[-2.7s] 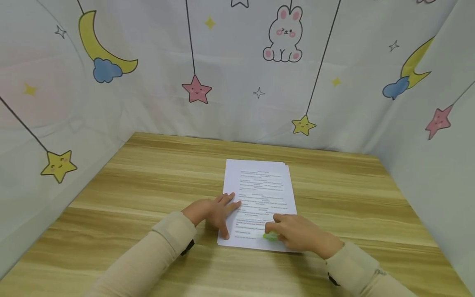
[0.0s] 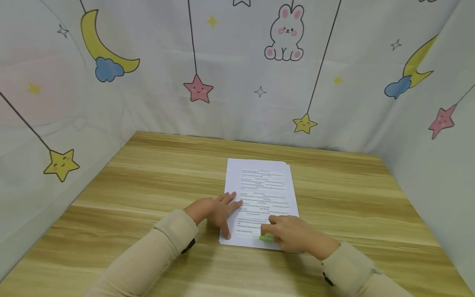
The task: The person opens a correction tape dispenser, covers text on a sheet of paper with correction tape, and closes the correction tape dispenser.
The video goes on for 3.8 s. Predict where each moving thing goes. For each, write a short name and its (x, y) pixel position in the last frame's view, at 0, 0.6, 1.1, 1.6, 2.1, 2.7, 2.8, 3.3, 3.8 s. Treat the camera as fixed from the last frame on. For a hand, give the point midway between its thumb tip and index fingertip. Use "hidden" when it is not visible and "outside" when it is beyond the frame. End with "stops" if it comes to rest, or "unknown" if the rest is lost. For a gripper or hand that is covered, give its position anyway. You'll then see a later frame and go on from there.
green correction tape dispenser: (269, 238) (272, 234) (277, 221) (270, 212) (271, 212) (271, 217) (271, 218) (275, 221) hidden
left hand: (234, 217) (234, 217) (239, 210) (256, 217) (254, 218) (249, 218) (250, 218) (251, 212) unknown
right hand: (264, 235) (266, 230) (269, 213) (265, 208) (266, 207) (266, 212) (265, 214) (270, 217) unknown

